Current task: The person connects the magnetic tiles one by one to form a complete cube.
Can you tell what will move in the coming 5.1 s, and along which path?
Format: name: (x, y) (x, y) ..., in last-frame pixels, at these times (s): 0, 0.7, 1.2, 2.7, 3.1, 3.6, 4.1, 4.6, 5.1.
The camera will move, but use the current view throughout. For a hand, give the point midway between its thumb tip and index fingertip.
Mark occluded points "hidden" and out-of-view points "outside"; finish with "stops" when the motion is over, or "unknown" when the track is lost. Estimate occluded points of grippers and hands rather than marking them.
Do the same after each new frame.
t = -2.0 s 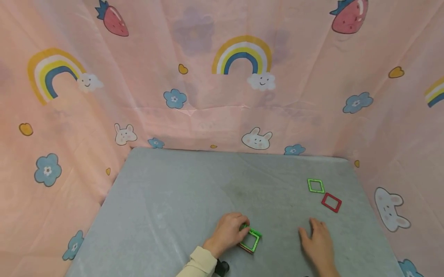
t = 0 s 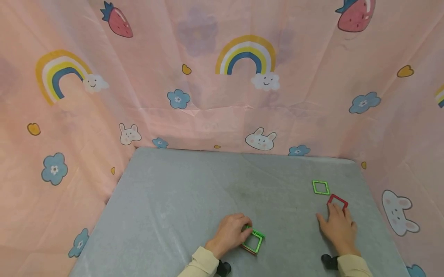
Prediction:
red square magnetic tile: (338, 204) (335, 207) (332, 211) (313, 222) (305, 229) (295, 234) (288, 236) (279, 237) (274, 238)
right hand: (328, 208) (335, 207) (335, 211) (316, 219) (309, 224) (299, 227) (292, 230) (284, 231) (281, 232)

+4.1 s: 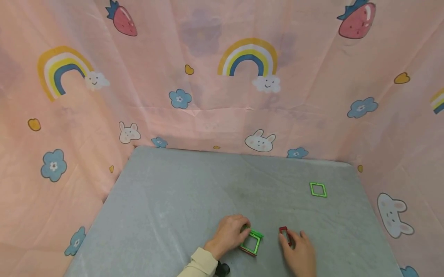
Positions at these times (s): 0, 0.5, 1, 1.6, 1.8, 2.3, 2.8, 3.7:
red square magnetic tile: (287, 236) (278, 238) (272, 238) (269, 239) (268, 238) (265, 239) (265, 239) hidden
right hand: (290, 231) (283, 232) (279, 233) (275, 232) (274, 232) (269, 233) (269, 233) unknown

